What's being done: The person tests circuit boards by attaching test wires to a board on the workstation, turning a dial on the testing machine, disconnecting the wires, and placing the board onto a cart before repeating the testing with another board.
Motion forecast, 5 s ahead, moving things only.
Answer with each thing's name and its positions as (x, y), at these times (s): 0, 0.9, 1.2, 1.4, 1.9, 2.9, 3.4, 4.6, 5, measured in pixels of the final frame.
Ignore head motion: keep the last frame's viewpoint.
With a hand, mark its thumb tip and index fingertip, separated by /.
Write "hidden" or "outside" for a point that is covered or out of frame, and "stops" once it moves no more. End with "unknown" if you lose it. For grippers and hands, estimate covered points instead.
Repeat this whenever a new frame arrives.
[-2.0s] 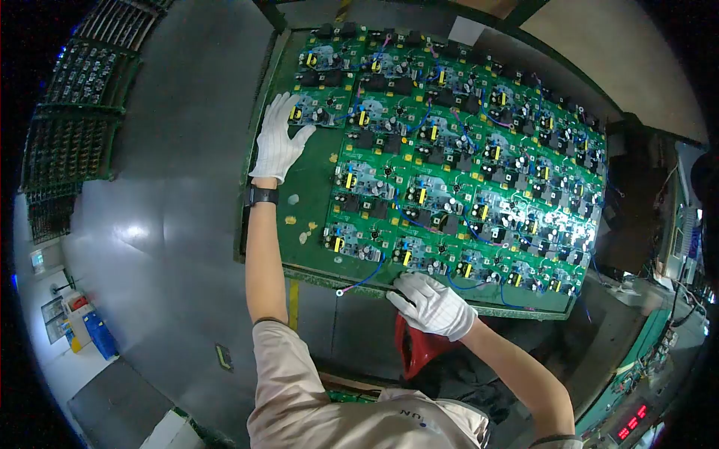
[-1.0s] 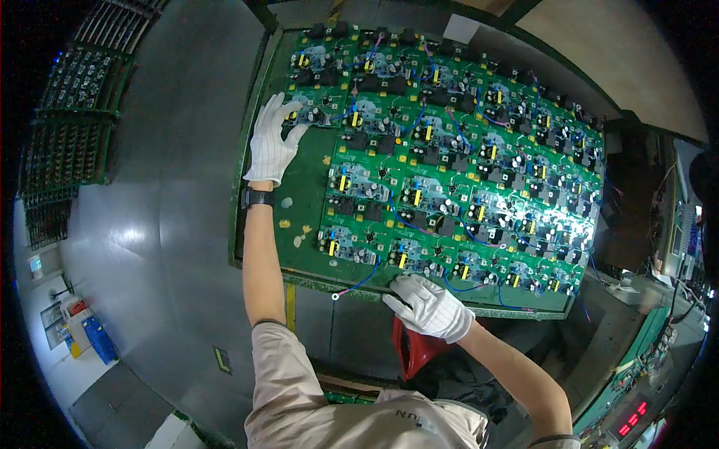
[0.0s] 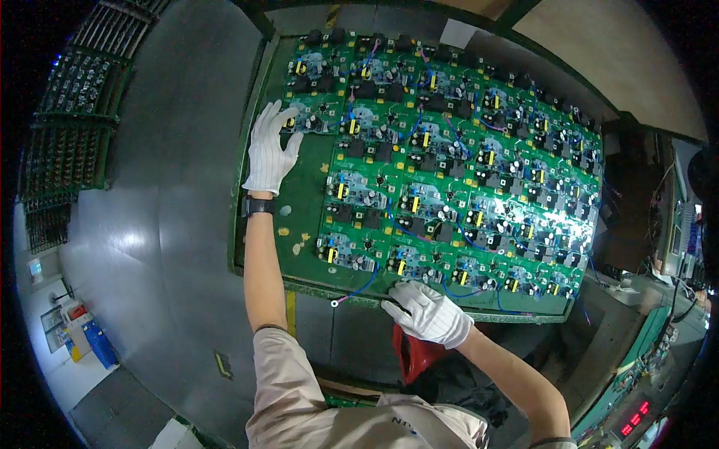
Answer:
left hand: (298, 132)/(294, 109) (297, 131)/(295, 109) (297, 132)/(294, 111) (296, 132)/(295, 111) (297, 132)/(294, 105) (368, 307)/(344, 260) (575, 400)/(574, 413) (581, 431)/(583, 429) (587, 448)/(590, 438)
right hand: (402, 318)/(385, 302) (402, 318)/(386, 302) (402, 317)/(385, 302) (403, 317)/(386, 302) (403, 317)/(386, 302) (406, 342)/(402, 320) outside outside outside

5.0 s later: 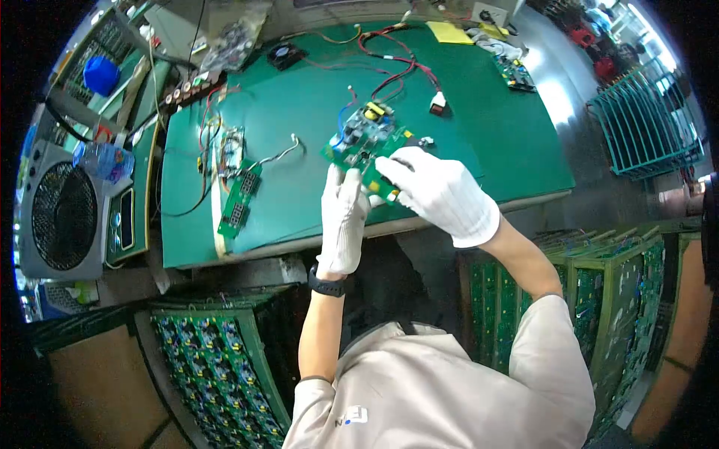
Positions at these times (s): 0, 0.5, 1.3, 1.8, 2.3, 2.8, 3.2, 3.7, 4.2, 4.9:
green circuit board with blue wire: (368, 146) (342, 177) (351, 159) (350, 157) (342, 154) (341, 159) (346, 151) (355, 161) (345, 149) (335, 144)
red and yellow test cable with white connector: (375, 95) (375, 95) (379, 119) (406, 81) (408, 75) (422, 79) (396, 81) (416, 80) (423, 84) (408, 95)
left hand: (354, 168)/(349, 148) (314, 178)/(317, 170) (319, 146)/(314, 146) (330, 156)/(304, 137) (364, 181)/(320, 148) (338, 146)/(308, 122) (343, 141)/(311, 124) (360, 195)/(317, 134) (356, 182)/(317, 129) (357, 152)/(352, 144)
right hand: (401, 191)/(387, 159) (429, 150)/(431, 133) (413, 136)/(407, 143) (406, 131)/(392, 125) (394, 123)/(387, 117) (410, 120)/(401, 117) (394, 129)/(382, 124) (410, 129)/(401, 121) (408, 129)/(401, 125) (389, 145)/(385, 135)

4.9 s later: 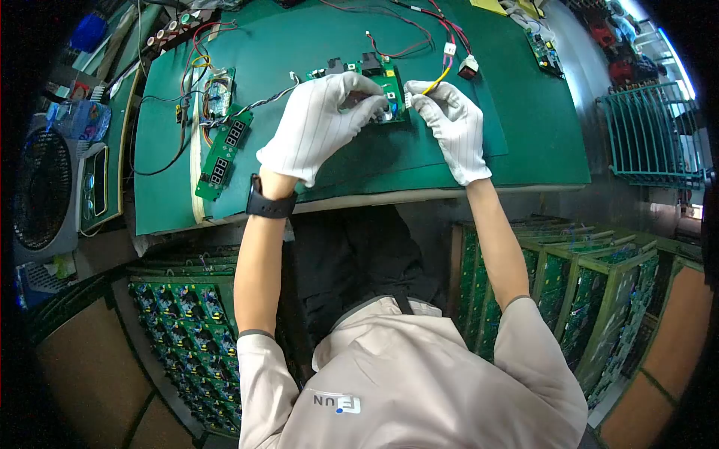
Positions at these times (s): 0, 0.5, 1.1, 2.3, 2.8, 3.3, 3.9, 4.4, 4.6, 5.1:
green circuit board with blue wire: (365, 90) (354, 82) (355, 90) (352, 100) (350, 101) (350, 101) (364, 95) (363, 93) (369, 93) (375, 96)
red and yellow test cable with white connector: (449, 49) (428, 63) (444, 60) (419, 53) (414, 54) (402, 52) (395, 56) stops
thin red and black fan wire: (380, 54) (380, 54) (380, 54) (380, 54) (380, 54) (380, 54) (380, 54) (394, 45) (402, 31) (410, 36)
left hand: (378, 106)/(372, 95) (384, 90)/(375, 70) (388, 120)/(392, 95) (360, 125)/(335, 54) (360, 125)/(332, 56) (364, 123)/(331, 54) (360, 128)/(334, 52) (357, 130)/(333, 52) (357, 130)/(337, 53) (356, 134)/(340, 52)
right hand: (415, 103)/(411, 91) (396, 120)/(392, 108) (407, 108)/(403, 97) (404, 109)/(397, 97) (400, 110)/(394, 95) (401, 113)/(398, 97) (430, 85)/(416, 67) (409, 48)/(403, 40) (416, 43)/(412, 40) (419, 46)/(410, 34)

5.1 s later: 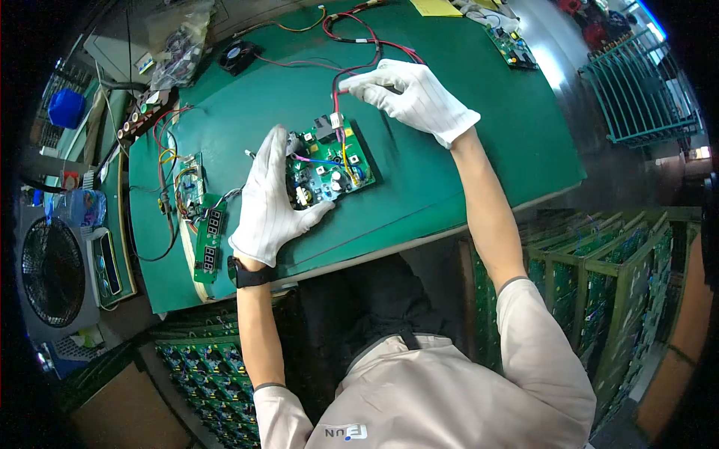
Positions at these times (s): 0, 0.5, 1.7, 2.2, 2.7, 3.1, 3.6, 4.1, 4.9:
green circuit board with blue wire: (328, 165) (331, 165) (331, 166) (331, 165) (316, 173) (312, 173) stops
thin red and black fan wire: (348, 89) (347, 105) (345, 107) (344, 108) (348, 94) stops
black and white twisted display cable: (234, 193) (234, 193) (234, 193) (234, 193) (235, 187) (237, 181) (248, 195) (259, 192) (255, 212)
red and white rocker switch: (434, 93) (434, 93) (434, 93) (434, 93) (434, 93) (434, 93) (434, 93) (434, 93) (452, 96)
left hand: (322, 203)/(282, 128) (324, 201)/(286, 126) (323, 203)/(289, 126) (325, 204)/(291, 128) (256, 170)/(247, 141) (246, 178)/(245, 167) (263, 191)/(261, 181) (267, 195)/(263, 183) (161, 222)/(155, 201)
right hand: (360, 98)/(348, 87) (356, 103)/(358, 98) (350, 107)/(355, 100) (341, 113)/(350, 102) (371, 181)/(368, 128) (350, 196)/(350, 157) (345, 197)/(345, 159) (378, 180)/(377, 143) (440, 107)/(441, 86)

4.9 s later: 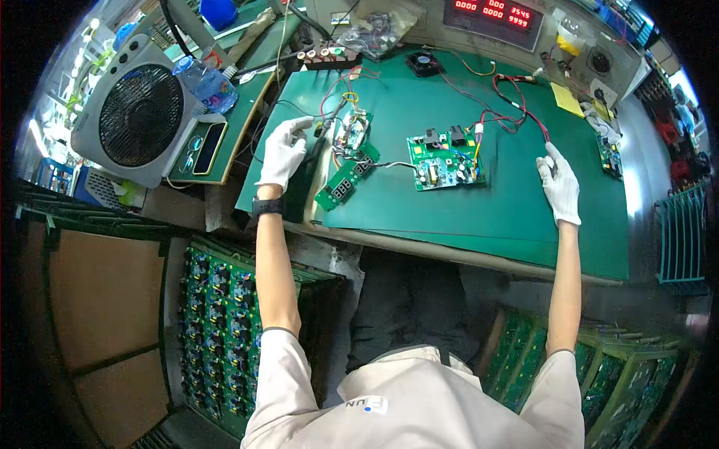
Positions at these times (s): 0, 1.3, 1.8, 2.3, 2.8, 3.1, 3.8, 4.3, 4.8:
small black wired control knob: (318, 130) (318, 117) (314, 117) (313, 118) (317, 107) (311, 114) (316, 114) (316, 117) (325, 114)
left hand: (305, 135)/(311, 117) (309, 114)/(319, 108) (307, 114)/(316, 106) (306, 116)/(316, 109) (312, 102)/(321, 99) (305, 106)/(313, 104) (308, 105)/(316, 102) (308, 110)/(315, 106) (316, 108)/(323, 106)

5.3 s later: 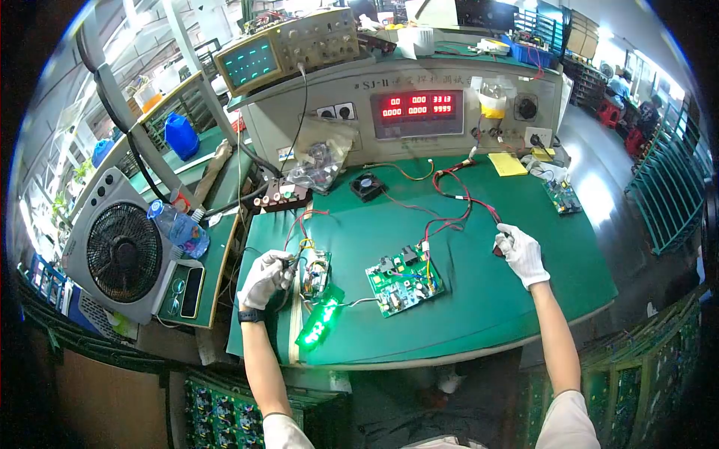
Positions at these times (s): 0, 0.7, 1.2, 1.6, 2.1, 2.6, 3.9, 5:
small black wired control knob: (288, 265) (287, 265) (290, 266) (281, 269) (273, 264) (274, 263) (282, 273) (282, 273)
left hand: (279, 260)/(288, 256) (280, 263)/(288, 257) (282, 267)/(289, 264) (275, 269)/(276, 259) (271, 273)/(273, 253) (270, 269)/(273, 251) (278, 251)/(279, 244) (385, 310)/(373, 250)
right hand: (499, 239)/(501, 227) (499, 235)/(503, 224) (503, 225)/(507, 214) (524, 119)/(530, 103) (521, 115)/(525, 99) (522, 110)/(528, 98) (498, 186)/(502, 167) (430, 252)/(430, 243)

